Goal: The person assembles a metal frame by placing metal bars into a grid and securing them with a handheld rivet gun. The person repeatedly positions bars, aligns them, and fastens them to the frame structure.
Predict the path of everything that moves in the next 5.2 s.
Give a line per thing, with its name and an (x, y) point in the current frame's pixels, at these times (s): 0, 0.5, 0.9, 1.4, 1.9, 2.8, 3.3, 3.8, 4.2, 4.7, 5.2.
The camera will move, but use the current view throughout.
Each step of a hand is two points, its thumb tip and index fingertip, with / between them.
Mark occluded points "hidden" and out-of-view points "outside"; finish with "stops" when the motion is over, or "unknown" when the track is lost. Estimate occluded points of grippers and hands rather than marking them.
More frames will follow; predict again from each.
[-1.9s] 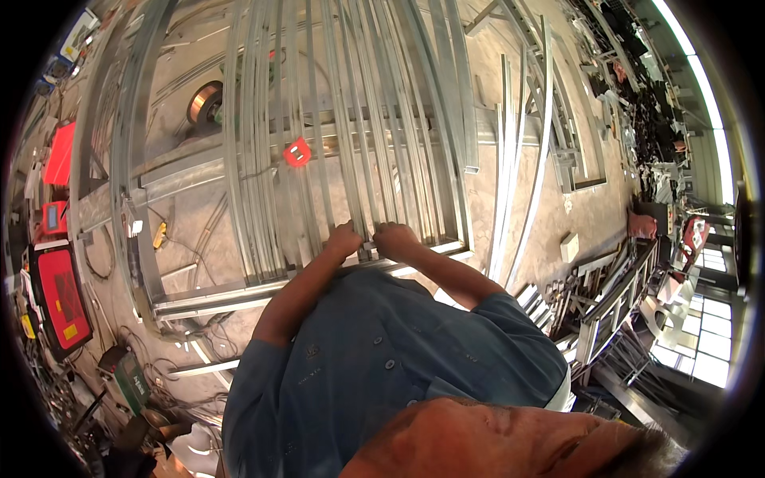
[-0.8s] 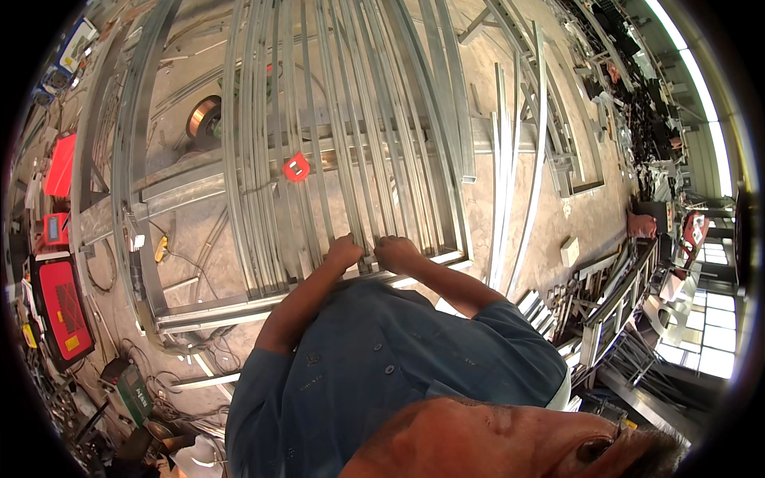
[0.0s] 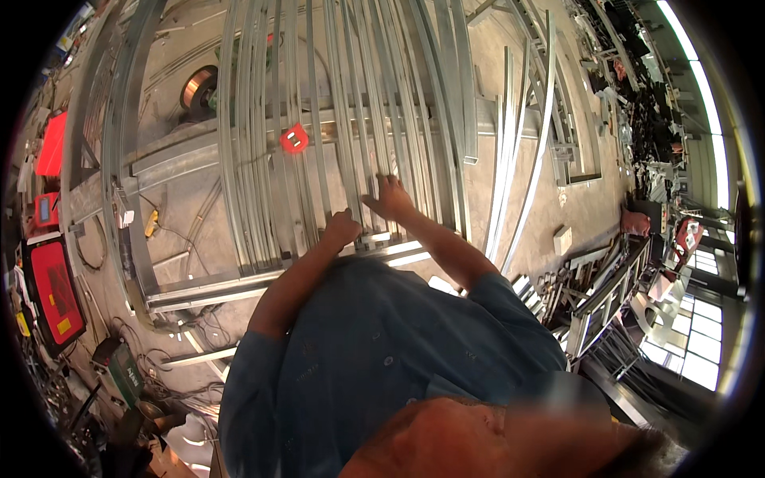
silver handheld welding gun: (123, 212) (123, 212) (123, 212) (123, 212) (123, 212) (123, 212) (120, 221) (114, 228) (213, 216) (318, 226) (325, 225)
left hand: (356, 228)/(350, 222) (357, 231)/(350, 218) (325, 236)/(326, 220) (301, 241)/(300, 220) (368, 239)/(369, 234) (281, 222)/(281, 205) (132, 243)/(117, 240) (126, 253)/(108, 232) (203, 242)/(202, 238) (304, 238)/(304, 239) (314, 237)/(315, 239)
right hand: (363, 199)/(378, 174) (344, 187)/(377, 152) (346, 191)/(379, 156) (349, 190)/(382, 155) (343, 193)/(376, 159) (345, 192)/(372, 159) (354, 192)/(380, 155) (354, 193)/(382, 155) (349, 192)/(374, 155) (341, 190)/(370, 154) unknown

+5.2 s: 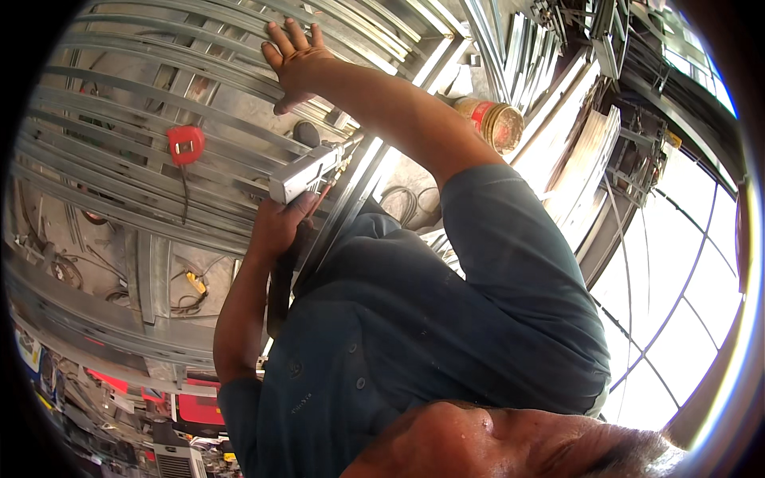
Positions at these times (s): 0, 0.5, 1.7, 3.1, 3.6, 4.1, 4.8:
silver handheld welding gun: (306, 172) (307, 171) (306, 173) (308, 174) (291, 191) (297, 189) (297, 188)
left hand: (309, 195)/(311, 188) (310, 192)/(313, 185) (312, 195)/(314, 186) (311, 197)/(314, 188) (296, 213)/(298, 202) (303, 211)/(305, 203) (302, 210)/(305, 204)

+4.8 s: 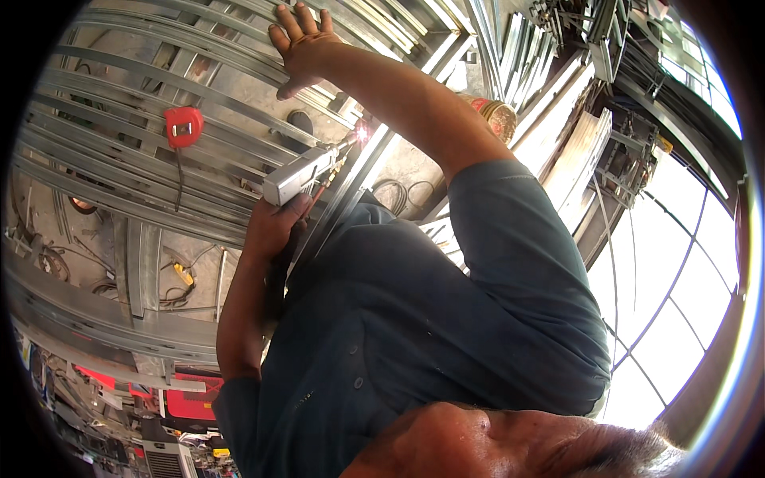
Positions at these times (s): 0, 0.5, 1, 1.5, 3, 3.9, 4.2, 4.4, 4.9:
silver handheld welding gun: (300, 174) (300, 175) (302, 176) (302, 177) (301, 178) (300, 180) (289, 194) (249, 246) (256, 303)
left hand: (303, 198)/(305, 192) (303, 196)/(305, 198) (307, 197)/(308, 198) (307, 197)/(308, 195) (305, 200)/(305, 192) (305, 201)/(305, 194) (291, 222)/(290, 216) (266, 268)/(257, 255) (277, 293)/(261, 303)

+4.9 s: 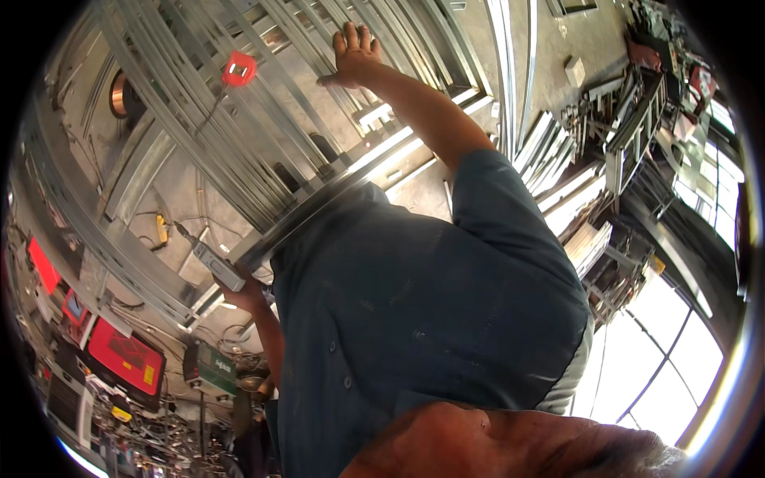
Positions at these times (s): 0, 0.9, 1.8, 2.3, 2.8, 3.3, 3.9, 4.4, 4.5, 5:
short metal spacer piece: (374, 115) (378, 116) (356, 139) (355, 134) (354, 138) stops
left hand: (238, 263)/(219, 265) (243, 255)/(216, 261) stops
right hand: (323, 81)/(337, 31) (391, 115)/(388, 109) (367, 135)/(364, 130) (370, 135)/(365, 125) (367, 134)/(367, 126) (356, 132)/(359, 118) (304, 110)/(314, 57) (302, 111)/(318, 53) (306, 110)/(321, 53) (308, 111)/(322, 53)

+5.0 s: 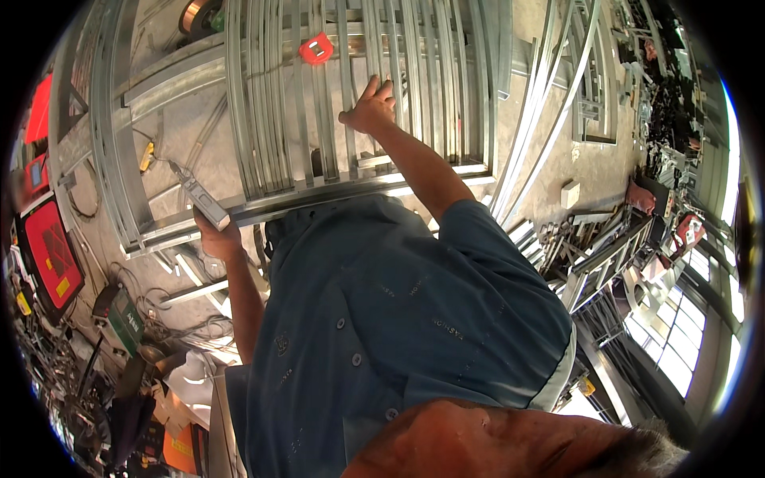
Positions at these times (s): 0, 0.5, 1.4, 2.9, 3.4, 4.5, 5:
silver handheld welding gun: (203, 201) (204, 203) (206, 201) (277, 133) (310, 152) (320, 154) (320, 158)
left hand: (222, 211)/(195, 204) (222, 210)/(194, 204) (224, 207)/(197, 202) (270, 156)/(271, 147) (306, 169)/(305, 164) (318, 172)/(314, 168) (317, 175)/(319, 173)

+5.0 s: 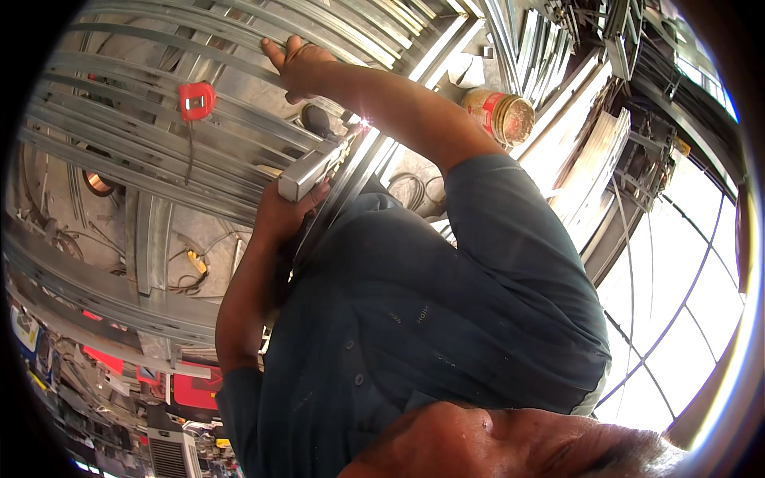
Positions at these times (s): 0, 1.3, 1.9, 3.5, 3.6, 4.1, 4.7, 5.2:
silver handheld welding gun: (311, 168) (315, 170) (313, 172) (250, 279) (250, 283) (245, 282) (244, 276) (239, 273)
left hand: (325, 188)/(325, 178) (329, 191)/(320, 189) (327, 190)/(321, 189) (270, 276)/(238, 278) (269, 280)/(242, 286) (260, 277)/(243, 292) (270, 282)/(256, 294) (268, 279)/(254, 294)
right hand: (296, 99)/(267, 45) (294, 98)/(269, 44) (297, 98)/(268, 45) (294, 97)/(274, 38) (293, 95)/(273, 37) (292, 88)/(273, 28) (365, 108)/(356, 93) (354, 100)/(350, 95)

